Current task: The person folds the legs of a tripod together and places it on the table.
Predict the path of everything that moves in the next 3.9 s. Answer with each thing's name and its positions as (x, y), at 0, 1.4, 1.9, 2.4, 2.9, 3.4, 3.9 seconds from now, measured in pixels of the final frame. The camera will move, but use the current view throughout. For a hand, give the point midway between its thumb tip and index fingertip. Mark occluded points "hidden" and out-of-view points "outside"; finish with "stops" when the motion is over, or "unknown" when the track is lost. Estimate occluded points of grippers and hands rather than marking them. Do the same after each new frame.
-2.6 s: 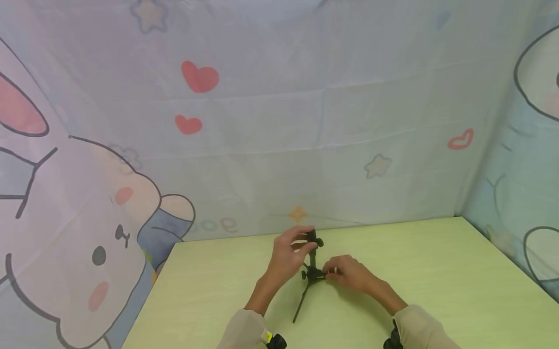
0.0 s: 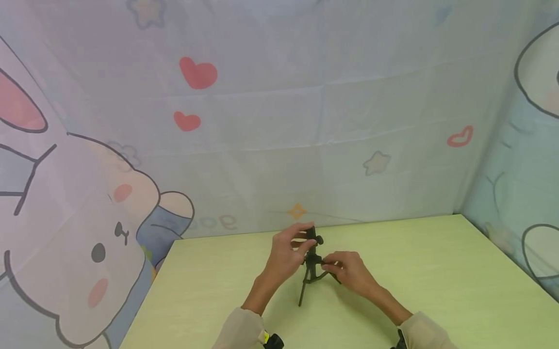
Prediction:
left hand: (311, 230) (313, 231) (311, 231) (299, 250) (304, 279) stops

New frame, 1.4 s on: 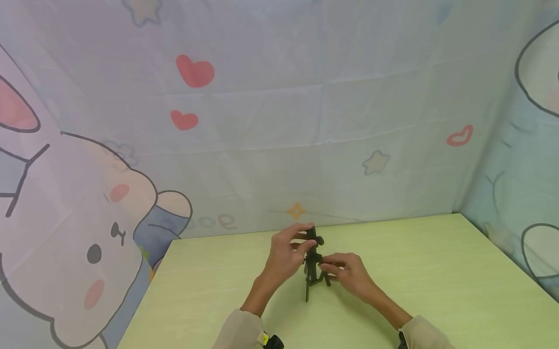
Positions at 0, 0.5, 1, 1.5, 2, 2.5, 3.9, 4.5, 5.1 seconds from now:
left hand: (312, 231) (310, 231) (297, 250) (303, 279) stops
right hand: (315, 259) (316, 262) (316, 263) (317, 268) (316, 270) (315, 271) (312, 275) (312, 274) (314, 278)

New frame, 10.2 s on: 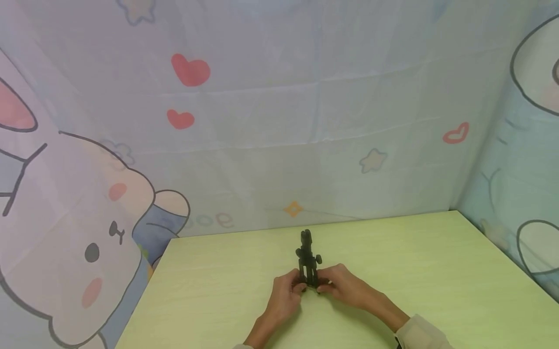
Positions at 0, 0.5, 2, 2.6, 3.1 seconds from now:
left hand: (303, 276) (303, 277) (303, 259) (313, 237) (301, 242)

